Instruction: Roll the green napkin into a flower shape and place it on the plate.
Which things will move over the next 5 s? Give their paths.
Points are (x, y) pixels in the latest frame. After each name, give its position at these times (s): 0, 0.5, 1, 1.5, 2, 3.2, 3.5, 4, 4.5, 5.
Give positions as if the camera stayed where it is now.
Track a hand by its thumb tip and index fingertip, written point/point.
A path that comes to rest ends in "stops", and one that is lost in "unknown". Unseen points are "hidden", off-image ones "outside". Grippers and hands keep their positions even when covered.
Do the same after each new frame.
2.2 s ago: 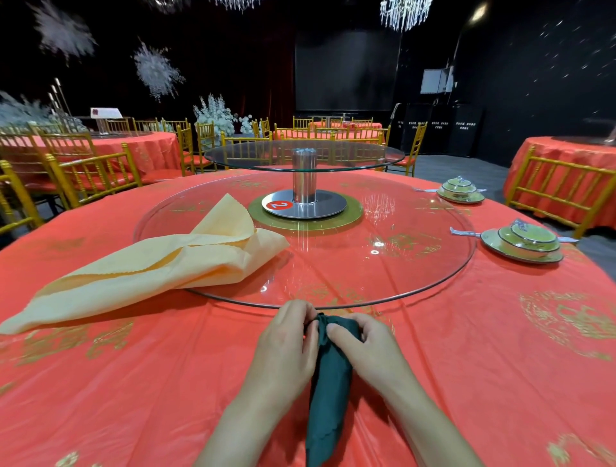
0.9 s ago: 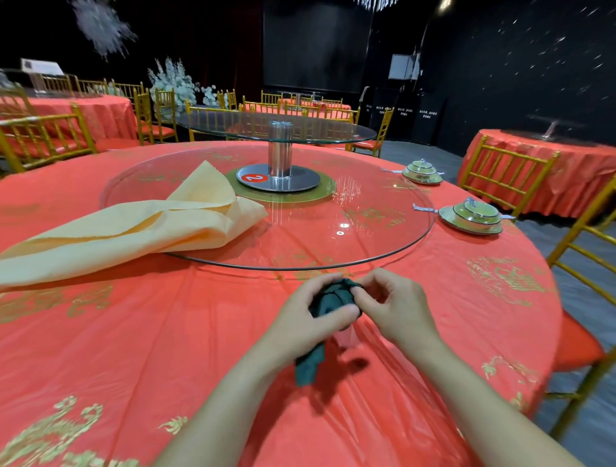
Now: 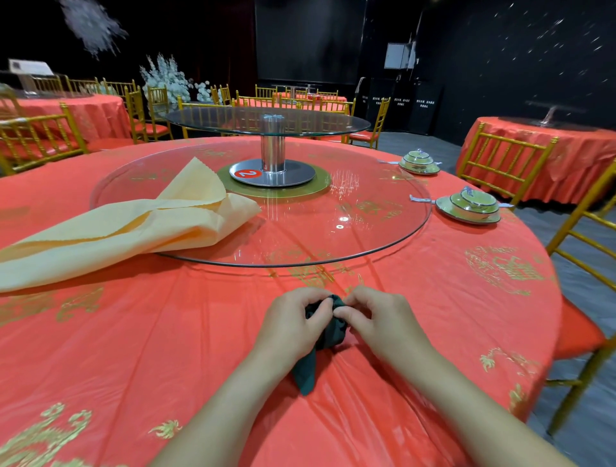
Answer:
dark green cloth napkin: (324, 335) (326, 335) (318, 356) (325, 345) (324, 352) (324, 357) (330, 359) (327, 364) (327, 360) (329, 364)
left hand: (330, 301)/(339, 305) (330, 303)/(341, 304) (337, 321)/(352, 307) (334, 314)/(343, 311) (342, 311)/(339, 307) (341, 317)/(336, 298) (347, 321)/(342, 303) (347, 327)/(344, 306) (348, 326)/(348, 285) (355, 333)/(345, 291)
right hand: (333, 310)/(340, 309) (332, 312)/(339, 305) (343, 315)/(354, 316) (343, 316)/(342, 311) (351, 316)/(350, 310) (347, 311)/(345, 304) (352, 315)/(344, 306) (358, 308)/(355, 304) (351, 310)/(344, 302) (355, 312)/(352, 306)

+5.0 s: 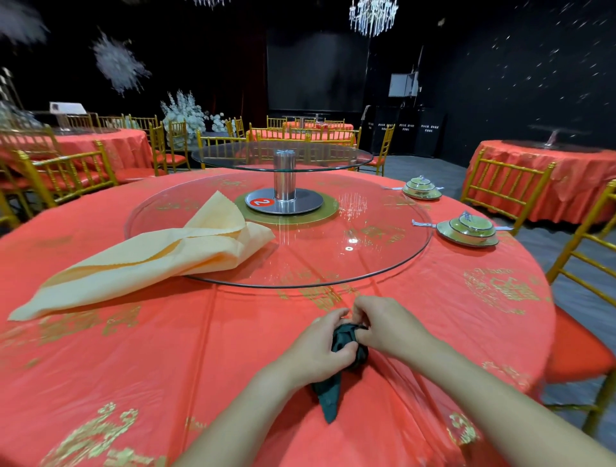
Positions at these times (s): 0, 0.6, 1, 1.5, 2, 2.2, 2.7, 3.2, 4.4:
dark green cloth napkin: (337, 375) (338, 374) (341, 374) (340, 369) (343, 374) (343, 374) (347, 358) (349, 328) (320, 309)
left hand: (359, 346)/(350, 309) (358, 345)/(344, 307) (359, 348)/(349, 309) (364, 352)/(342, 302) (370, 358)/(350, 306) (370, 360)/(354, 310) (361, 315)/(351, 303) (379, 342)/(358, 314) (337, 384)/(354, 343)
right hand: (359, 328)/(356, 322) (363, 330)/(362, 327) (365, 333)/(349, 322) (363, 326)/(363, 327) (369, 333)/(361, 333) (364, 329)/(363, 329) (362, 338)/(366, 337) (363, 345)/(362, 346) (350, 350)/(368, 362)

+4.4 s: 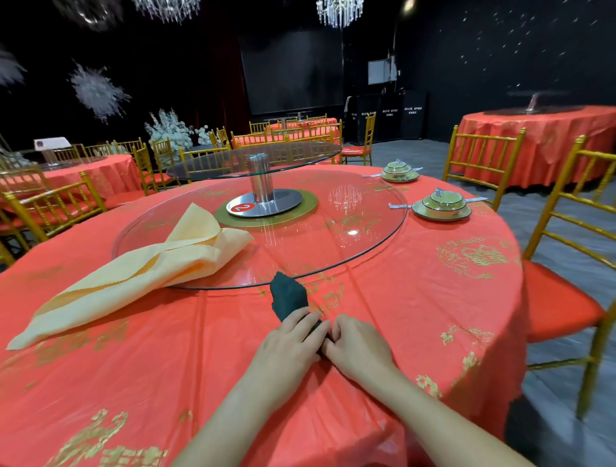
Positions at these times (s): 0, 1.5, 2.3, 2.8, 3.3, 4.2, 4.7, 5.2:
dark green cloth napkin: (291, 299) (302, 316) (313, 330) (316, 338) (314, 332) (311, 329) (312, 332) (310, 324)
left hand: (315, 366)/(325, 325) (322, 345)/(302, 319) (295, 338)/(292, 328) (308, 287)/(303, 280) (261, 327)/(264, 317) (282, 317)/(276, 306) (297, 283)/(271, 288) (280, 289)/(272, 306)
right hand: (322, 333)/(339, 341) (320, 346)/(319, 317) (320, 298)/(319, 287) (315, 299)/(313, 295) (354, 295)/(353, 304) (320, 287)/(325, 298) (314, 296)/(318, 300) (326, 289)/(331, 300)

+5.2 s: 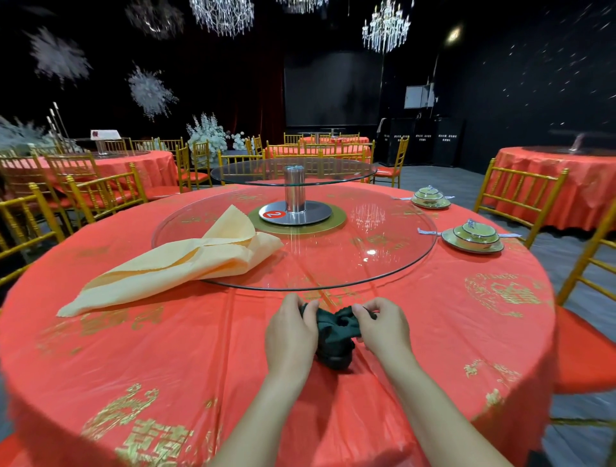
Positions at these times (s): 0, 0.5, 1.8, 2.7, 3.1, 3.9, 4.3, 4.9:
dark green cloth napkin: (336, 335) (341, 338) (346, 340) (355, 340) (356, 344) (351, 338) (349, 342) (335, 344)
left hand: (311, 297)/(302, 312) (314, 329)/(331, 328) (327, 337)/(336, 317) (370, 358)/(347, 301) (368, 368)/(353, 318) (356, 343)/(350, 314) (356, 371)/(337, 303) (325, 314)/(316, 330)
right hand: (354, 304)/(358, 314) (367, 334)/(344, 327) (353, 315)/(359, 323) (351, 312)/(359, 323) (361, 319)/(363, 324) (351, 372)/(354, 374) (348, 348)/(339, 310) (335, 358)/(343, 302)

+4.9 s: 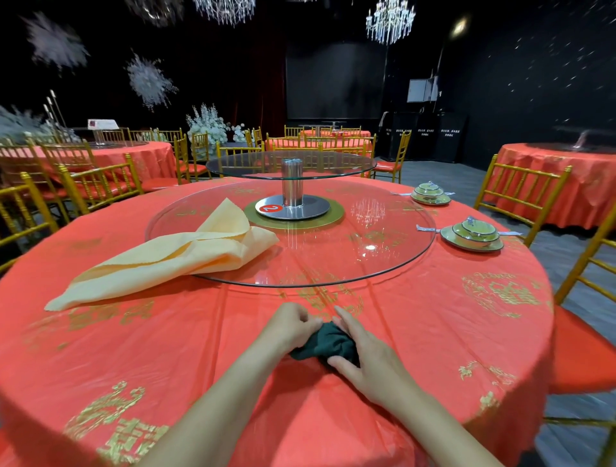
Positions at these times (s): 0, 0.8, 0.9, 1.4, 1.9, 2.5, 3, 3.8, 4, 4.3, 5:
dark green cloth napkin: (327, 344) (340, 347) (340, 341) (331, 348) (349, 346) (352, 349) (360, 348) (356, 355) (357, 351) (327, 348) (336, 345)
left hand: (318, 312)/(308, 328) (334, 367)/(340, 328) (331, 360)/(340, 323) (318, 320)/(308, 323) (355, 353)/(338, 330) (350, 380)/(342, 358) (351, 324)/(344, 300) (348, 386)/(355, 363) (349, 368)/(356, 349) (321, 317)/(322, 304) (340, 333)/(333, 333)
right hand: (327, 358)/(336, 300) (341, 367)/(340, 324) (342, 359)/(341, 323) (340, 326)/(353, 342) (356, 329)/(370, 343) (356, 330)/(380, 343) (361, 323)/(377, 337) (359, 332)/(372, 344) (352, 319)/(358, 331) (335, 328)/(341, 331) (348, 324)/(349, 323)

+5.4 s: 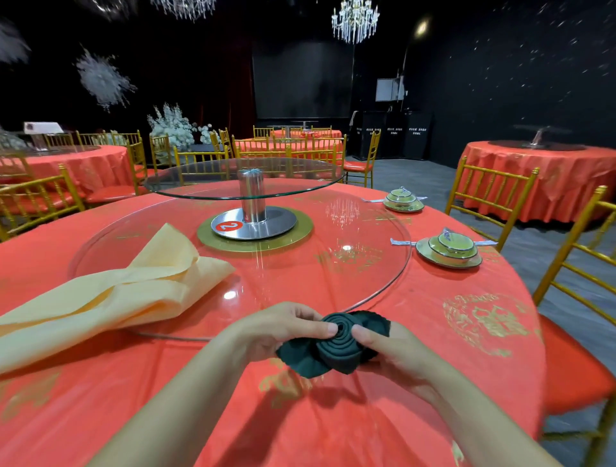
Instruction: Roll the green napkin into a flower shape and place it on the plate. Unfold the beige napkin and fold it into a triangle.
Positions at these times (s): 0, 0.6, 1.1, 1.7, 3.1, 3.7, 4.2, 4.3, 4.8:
dark green cloth napkin: (336, 344) (353, 229) (397, 196) (434, 214) (430, 227) (427, 219) stops
left hand: (338, 328)/(335, 330) (346, 213)/(348, 230) (400, 173)/(394, 197) (436, 200)/(433, 210) (439, 231)/(427, 217) (422, 213)/(406, 203) (392, 219)/(381, 210) (376, 224)/(367, 215) (303, 254)/(293, 250)
right hand: (355, 331)/(336, 328) (363, 193)/(355, 210) (402, 179)/(398, 188) (438, 200)/(434, 209) (439, 216)/(446, 219) (442, 216)/(445, 217) (407, 210)/(408, 206) (395, 221)/(395, 213) (329, 258)/(329, 247)

